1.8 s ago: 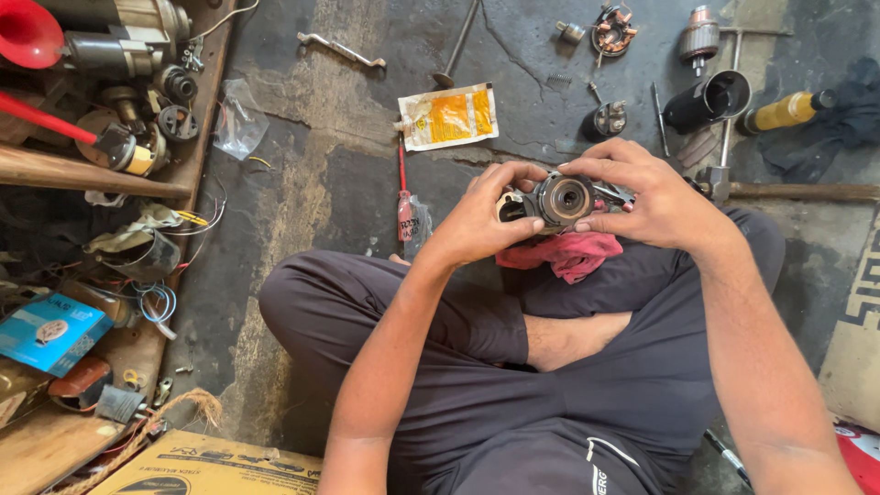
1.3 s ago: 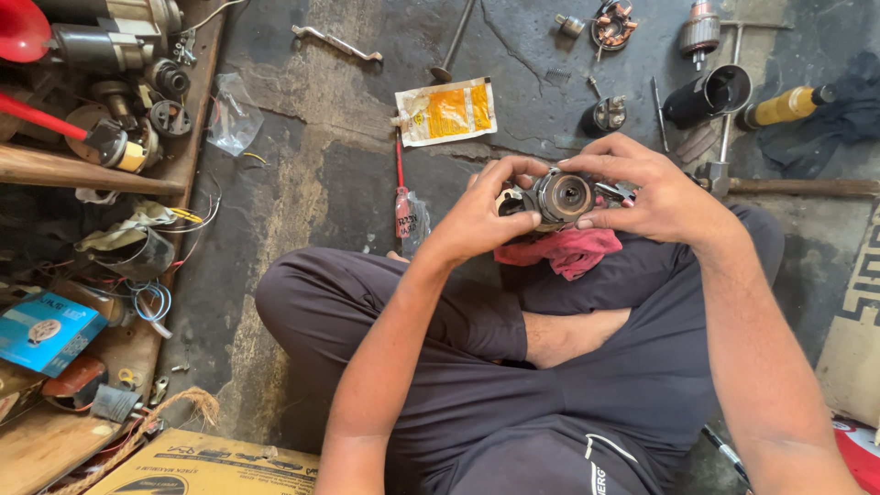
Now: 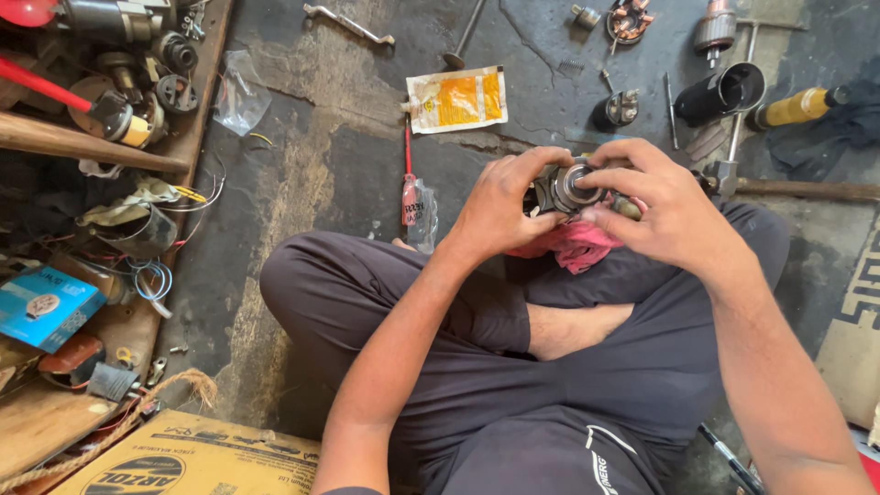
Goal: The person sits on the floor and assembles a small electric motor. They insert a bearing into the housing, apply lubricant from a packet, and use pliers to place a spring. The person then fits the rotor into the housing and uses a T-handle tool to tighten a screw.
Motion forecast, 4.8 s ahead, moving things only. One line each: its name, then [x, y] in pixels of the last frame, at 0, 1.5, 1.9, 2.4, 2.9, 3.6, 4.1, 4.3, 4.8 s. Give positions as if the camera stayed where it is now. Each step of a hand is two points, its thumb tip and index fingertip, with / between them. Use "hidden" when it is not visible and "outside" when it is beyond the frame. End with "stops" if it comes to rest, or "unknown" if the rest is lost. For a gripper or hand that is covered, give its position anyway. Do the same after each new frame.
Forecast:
metal starter motor housing: [564, 191] [569, 193] [545, 198] [543, 199] [532, 200] [566, 199] stops
left hand: [559, 221]/[565, 156] [558, 222]/[582, 167] [563, 218]/[580, 162] [556, 220]/[580, 165] [551, 224]/[573, 167] [562, 231]/[580, 166] [567, 212]/[576, 163] [568, 210]/[574, 158] [558, 201]/[564, 152]
right hand: [593, 218]/[587, 182] [617, 206]/[631, 165] [588, 199]/[573, 213] [594, 199]/[570, 211] [563, 208]/[556, 210] [735, 183]/[729, 203] [634, 203]/[641, 207] [623, 186]/[632, 203] [644, 169]/[637, 169]

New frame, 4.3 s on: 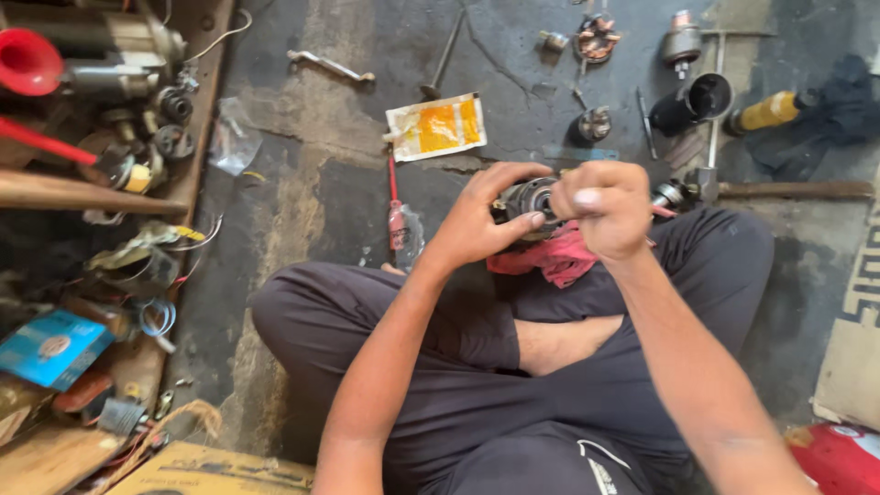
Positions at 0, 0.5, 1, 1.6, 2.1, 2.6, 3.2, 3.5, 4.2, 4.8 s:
metal starter motor housing: [529, 208] [534, 208] [515, 213] [534, 212] [534, 212] [550, 215] [556, 217] [556, 215] [566, 223] [567, 218]
red-handled pliers: [661, 212] [661, 212] [661, 212] [661, 212] [661, 212] [661, 212] [661, 212] [661, 212] [610, 273] [718, 214]
left hand: [538, 222]/[541, 172] [530, 214]/[533, 167] [529, 221]/[515, 153] [529, 225]/[521, 158] [531, 225]/[532, 162] [546, 235]/[560, 176] [552, 235]/[570, 182] [556, 231]/[552, 177] [573, 240]/[552, 194] [571, 238]/[553, 194]
right hand: [587, 197]/[599, 211] [606, 179]/[601, 179] [572, 169]/[576, 208] [721, 233]/[698, 270] [701, 206]/[671, 245] [716, 206]/[692, 244] [615, 213]/[639, 190] [605, 221]/[623, 211] [605, 268]/[578, 269] [686, 228]/[651, 233]

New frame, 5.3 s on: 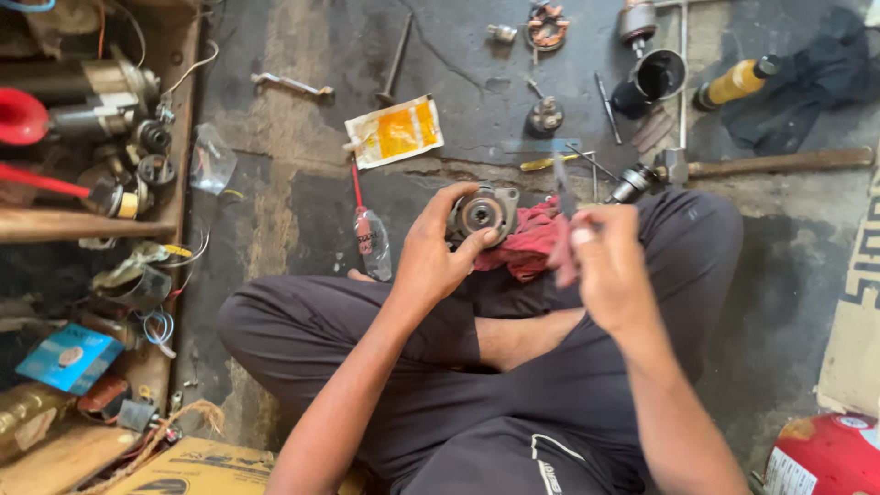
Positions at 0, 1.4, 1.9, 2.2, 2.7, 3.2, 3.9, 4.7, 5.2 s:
red-handled pliers: [565, 220] [514, 211] [495, 198] [579, 156] [568, 176] stops
red cloth rag: [528, 241] [528, 241] [528, 241] [528, 241] [528, 241] [528, 241] [527, 278] [488, 287] [483, 283]
left hand: [489, 235]/[468, 190] [493, 228]/[434, 158] [496, 228]/[452, 171] [490, 227]/[454, 205] [481, 223]/[456, 203] [479, 221]/[458, 194] [510, 292]/[522, 273] [479, 275]/[473, 272] [467, 264]/[471, 258]
right hand: [580, 227]/[573, 223] [511, 207]/[514, 195] [507, 212]/[510, 203] [578, 171]/[585, 161] [438, 132]/[452, 68] [566, 117]/[576, 97] [530, 315]/[537, 294] [387, 184]/[394, 108] [501, 129]/[513, 61]

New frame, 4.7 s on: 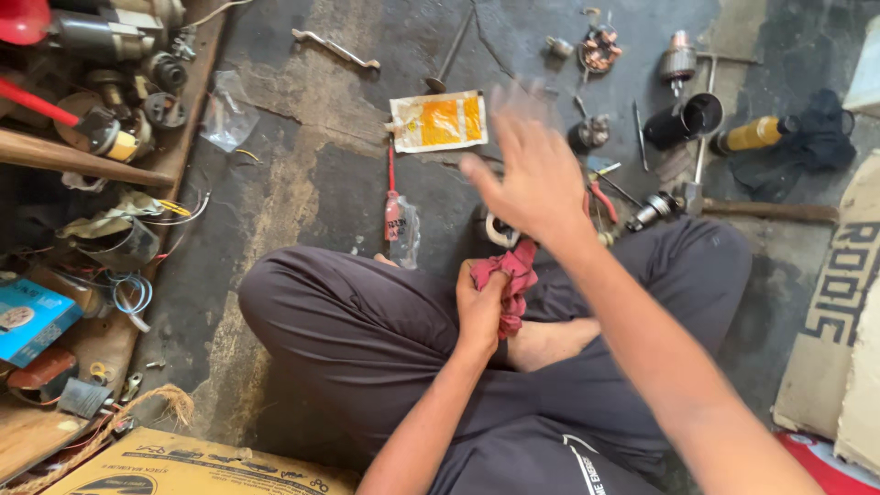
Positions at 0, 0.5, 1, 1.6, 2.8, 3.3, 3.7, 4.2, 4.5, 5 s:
red cloth rag: [509, 285] [506, 279] [554, 310] [613, 284] [540, 312] [419, 133] [413, 140] [435, 213] stops
small metal cylindrical plunger: [558, 47] [558, 47] [558, 47] [558, 47] [558, 47] [558, 47] [596, 73] [653, 111] [666, 163] [601, 289]
left hand: [503, 271]/[497, 268] [500, 258]/[501, 254] [529, 290]/[547, 290] [570, 269]/[595, 277] [514, 280]/[534, 292] [427, 151]/[402, 131] [442, 205]/[433, 160] [437, 226]/[439, 216] [425, 163]/[425, 160] [427, 128]/[387, 124]
right hand: [466, 161]/[493, 88] [603, 127]/[616, 69] [533, 326]/[539, 312] [593, 306]/[638, 228] [532, 357]/[541, 347] [599, 107]/[604, 98] [553, 56]/[554, 42] [647, 121]/[654, 97] [692, 165]/[659, 146] [616, 279]/[592, 275]

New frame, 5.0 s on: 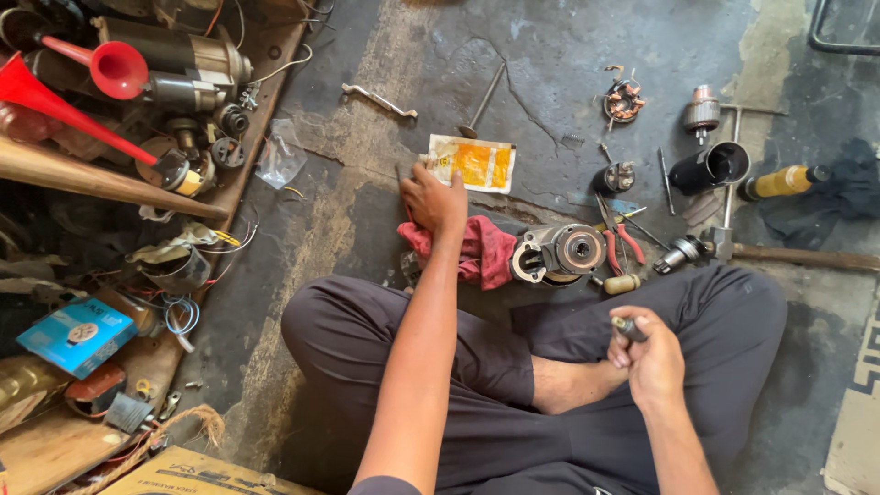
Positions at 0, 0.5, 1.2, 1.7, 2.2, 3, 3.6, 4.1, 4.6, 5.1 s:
red cloth rag: [470, 249] [470, 249] [470, 249] [470, 249] [470, 249] [470, 249] [470, 249] [444, 250] stops
yellow and white grease packet: [472, 164] [493, 160] [602, 344] [614, 347] [601, 316] [626, 289] [463, 173] [423, 154] stops
small metal cylindrical plunger: [628, 329] [669, 294] hidden hidden [652, 301] [648, 310] [681, 321] [559, 267] [540, 268] [536, 266]
left hand: [457, 174]/[420, 170] [458, 146]/[458, 134] [597, 294]/[610, 289] [599, 288]/[615, 287] [604, 285]/[603, 272] [622, 309]/[625, 289] [433, 175]/[436, 162] [485, 275]/[493, 235] [489, 258]/[495, 228] [491, 249]/[496, 236]
right hand: [643, 320]/[619, 314] [690, 289]/[681, 288] [647, 283]/[634, 285] [648, 271]/[639, 278] [656, 319]/[666, 295] [658, 324]/[670, 302] [720, 327]/[691, 310] [577, 283]/[574, 251] [555, 283]/[535, 259] [555, 290]/[525, 256]

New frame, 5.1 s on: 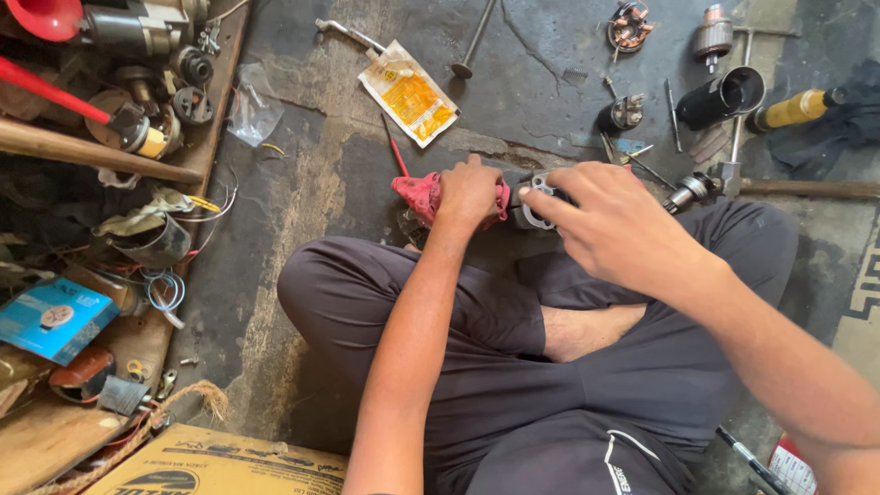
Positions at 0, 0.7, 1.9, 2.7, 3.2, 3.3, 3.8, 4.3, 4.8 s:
metal starter motor housing: [535, 203] [535, 203] [535, 203] [571, 193] [574, 201] [575, 201] [572, 195] [615, 158] [674, 195]
red cloth rag: [440, 197] [522, 311] [338, 161] [339, 122] stops
small metal cylindrical plunger: [543, 208] [536, 206] [536, 206] [548, 186] [554, 195] [554, 196] [553, 191] [576, 131] [656, 187]
left hand: [491, 194]/[496, 180] [533, 284]/[538, 275] [332, 126]/[305, 109] [564, 214]/[573, 159] [568, 222]/[578, 165] [568, 224]/[577, 166] [578, 213]/[562, 172] [652, 194]/[612, 146] [752, 259]/[714, 177]
right hand: [567, 232]/[534, 196] [537, 322]/[532, 307] [578, 265]/[626, 214] [596, 224]/[609, 193] [601, 226]/[612, 156] [598, 222]/[610, 153] [655, 211]/[653, 191] [657, 224]/[621, 202] [688, 243]/[670, 192]

